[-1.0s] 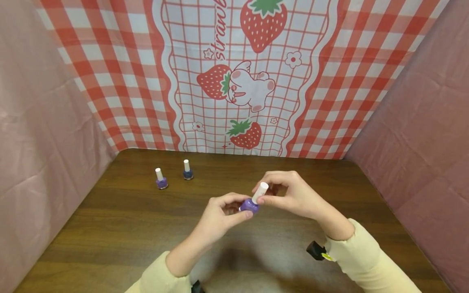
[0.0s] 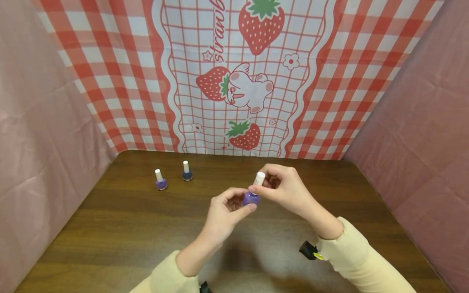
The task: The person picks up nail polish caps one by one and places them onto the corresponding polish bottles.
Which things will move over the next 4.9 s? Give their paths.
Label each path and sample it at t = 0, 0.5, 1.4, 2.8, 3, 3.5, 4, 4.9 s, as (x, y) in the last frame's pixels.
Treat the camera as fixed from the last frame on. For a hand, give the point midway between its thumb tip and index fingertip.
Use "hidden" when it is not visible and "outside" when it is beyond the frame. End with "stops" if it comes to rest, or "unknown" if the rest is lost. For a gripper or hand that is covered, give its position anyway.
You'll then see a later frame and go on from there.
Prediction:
white nail polish cap: (259, 181) (255, 182) (250, 188) stops
right hand: (259, 187) (255, 186) (253, 182) (255, 186) (256, 186) (252, 181) (253, 186) (255, 185)

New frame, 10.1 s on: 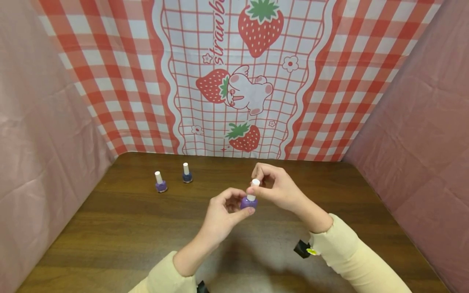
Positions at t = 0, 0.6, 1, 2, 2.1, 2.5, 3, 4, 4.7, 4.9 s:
purple nail polish bottle: (249, 203) (249, 203) (250, 204) (249, 201) (248, 200) (247, 199) (246, 199) (206, 180) (190, 180) (188, 180)
white nail polish cap: (254, 189) (253, 188) (253, 188) (252, 187) (252, 186) (250, 186) (249, 186) (205, 171) (189, 173) (186, 173)
left hand: (256, 202) (256, 200) (256, 200) (255, 199) (255, 198) (253, 197) (251, 197) (211, 180) (197, 179) (194, 180)
right hand: (257, 189) (253, 184) (254, 186) (254, 185) (254, 184) (252, 184) (250, 183) (283, 176) (282, 184) (279, 187)

